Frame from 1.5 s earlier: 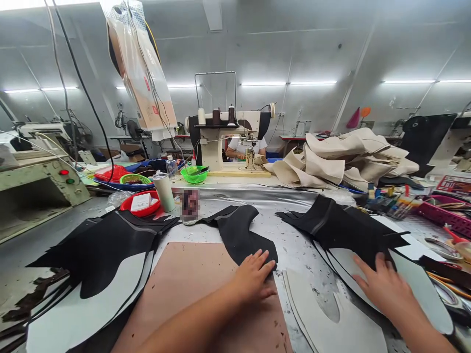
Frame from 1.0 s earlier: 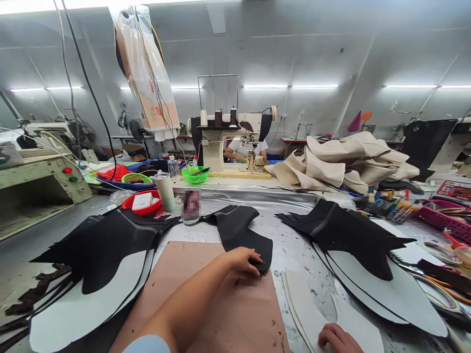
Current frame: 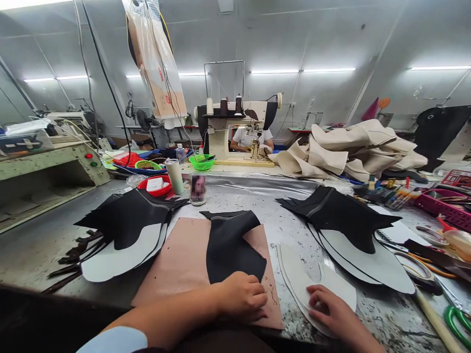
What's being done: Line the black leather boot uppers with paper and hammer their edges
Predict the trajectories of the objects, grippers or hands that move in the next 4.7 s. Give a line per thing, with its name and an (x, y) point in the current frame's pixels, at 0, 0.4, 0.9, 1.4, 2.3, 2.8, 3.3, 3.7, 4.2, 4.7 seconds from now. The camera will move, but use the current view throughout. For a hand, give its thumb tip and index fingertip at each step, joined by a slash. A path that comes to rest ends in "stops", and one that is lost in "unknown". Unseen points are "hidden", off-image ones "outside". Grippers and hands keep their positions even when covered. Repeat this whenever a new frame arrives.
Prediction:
black leather boot upper: (230, 245) (231, 226) stops
white U-shaped paper lining: (313, 284) (314, 290) (310, 266) (276, 238) (227, 290) (231, 276) (232, 278) (232, 266) (229, 258) (217, 268)
left hand: (267, 318)/(258, 308) (308, 341)/(305, 303) (299, 338)/(309, 305) (280, 247)/(296, 255) (225, 281)/(227, 273) (222, 264)/(219, 263) (220, 264)/(218, 265) (252, 329)/(256, 283) (245, 314)/(251, 280) (228, 257)/(226, 236)
right hand: (313, 310)/(313, 311) (315, 282)/(314, 286) (322, 210)/(319, 212) (290, 254)/(276, 246) (252, 283)/(249, 290) (250, 279)/(250, 271) unknown

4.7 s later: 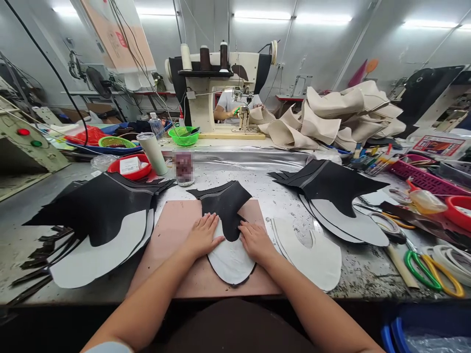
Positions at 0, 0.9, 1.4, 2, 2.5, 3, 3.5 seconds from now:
white U-shaped paper lining: (231, 259) (231, 259) (231, 259) (231, 259) (231, 259) (231, 259) (219, 269)
left hand: (223, 238)/(219, 217) (223, 245)/(219, 227) (248, 275)/(246, 244) (243, 275)/(243, 244) (211, 246)/(207, 253) unknown
right hand: (240, 237)/(237, 228) (246, 241)/(236, 235) (245, 239)/(236, 228) (249, 250)/(242, 252) (225, 262)/(230, 237) (224, 254)/(227, 233) (244, 284)/(229, 277)

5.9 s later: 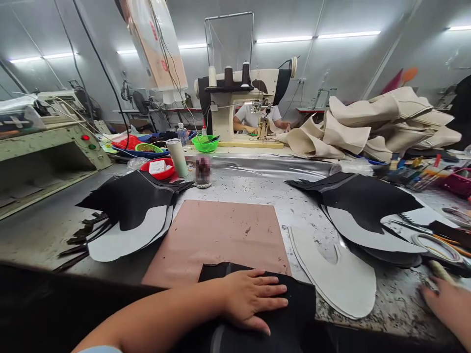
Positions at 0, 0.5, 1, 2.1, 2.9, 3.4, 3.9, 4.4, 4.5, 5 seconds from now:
black leather boot upper: (269, 312) (249, 301) (250, 308) (251, 292) (250, 289) (251, 289) (249, 292) (243, 297) (242, 295) (236, 300)
white U-shaped paper lining: hidden hidden (266, 350) (268, 322) (281, 322) (282, 323) (275, 327) (261, 333) (253, 324) (252, 331)
hammer with wooden handle: hidden hidden outside (308, 255) (300, 252) (298, 251) (295, 251) (289, 254) (281, 258) (275, 255)
left hand: (271, 339)/(288, 305) (255, 330)/(269, 292) (259, 306)/(267, 279) (267, 266)/(270, 268) (264, 261)/(265, 269) (264, 260)/(264, 268) (257, 259)/(262, 268) (249, 262)/(256, 269) (247, 262)/(254, 269) (239, 262)/(247, 270)

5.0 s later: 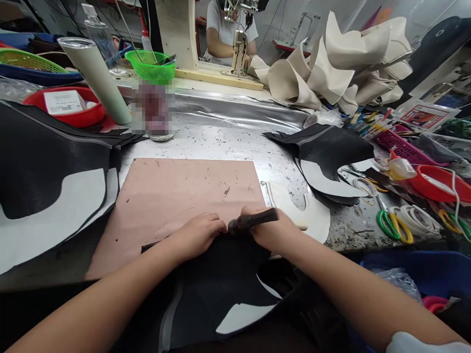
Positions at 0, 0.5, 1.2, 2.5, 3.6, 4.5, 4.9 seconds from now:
black leather boot upper: (221, 279) (214, 284) (208, 292) (191, 300) (187, 303) (185, 308) (186, 315)
white U-shaped paper lining: (247, 315) (246, 320) (241, 326) (225, 328) (223, 329) (218, 339) (213, 345)
hammer with wooden handle: (261, 221) (248, 220) (233, 226) (215, 233) (205, 238) (202, 227) (186, 241)
left hand: (217, 232)/(226, 238) (204, 235)/(217, 240) (186, 239)/(202, 243) (174, 244)/(181, 249) (164, 247)/(169, 250) (156, 254)/(167, 256) (147, 278)/(158, 273)
right hand: (256, 224)/(250, 225) (244, 227)/(237, 229) (229, 231)/(223, 235) (210, 235)/(205, 238) (199, 237)/(195, 242) (192, 236)/(187, 240) (179, 241)/(177, 244)

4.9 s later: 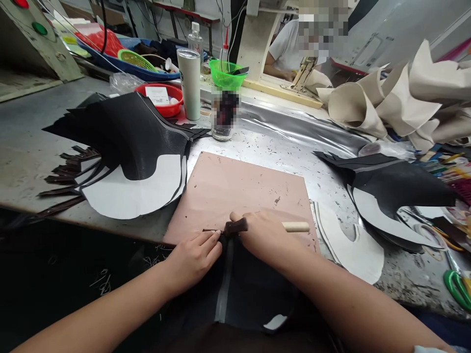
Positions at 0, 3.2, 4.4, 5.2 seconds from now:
black leather boot upper: (247, 289) (261, 120) (268, 125) (268, 125)
white U-shaped paper lining: (275, 323) (277, 150) (296, 155) (296, 155)
hammer with wooden handle: (249, 227) (383, 238) (375, 241) (368, 252)
black leather boot upper: (390, 184) (390, 184) (284, 256) (278, 276)
left hand: (215, 247)/(219, 246) (284, 85)/(273, 91) (311, 316)/(309, 314) (296, 246)/(294, 241)
right hand: (243, 225)/(239, 227) (394, 240)/(392, 224) (386, 250)/(381, 237) (358, 249)/(349, 245)

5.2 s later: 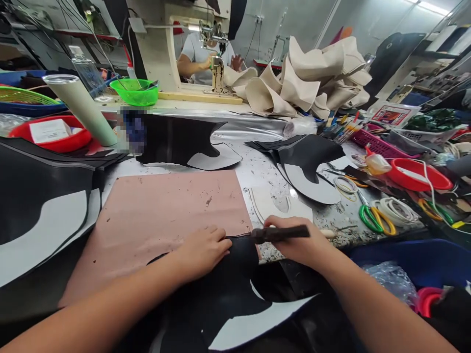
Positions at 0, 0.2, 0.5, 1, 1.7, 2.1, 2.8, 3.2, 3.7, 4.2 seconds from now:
hammer with wooden handle: (283, 233) (270, 232) (269, 231) (269, 224) (259, 225) (257, 228) (257, 235) (243, 232) (241, 231) (230, 236)
black leather boot upper: (217, 292) (215, 292) (211, 293) (210, 296) (211, 295) (209, 294) (210, 301) stops
left hand: (228, 253)/(228, 247) (232, 237)/(230, 237) (231, 233)/(228, 238) (226, 240)/(230, 244) (225, 237)/(228, 243) (224, 240)/(225, 248) (218, 242)/(223, 247) (211, 244)/(218, 249) (202, 251)/(210, 255) (189, 258)/(202, 260)
right hand: (275, 234)/(270, 233) (264, 237)/(262, 241) (266, 238)/(264, 242) (262, 225)/(258, 226) (253, 229)/(249, 228) (252, 230)/(249, 230) (250, 235)/(246, 236) (242, 235)/(238, 236) (235, 240)/(231, 242) (224, 246)/(220, 248)

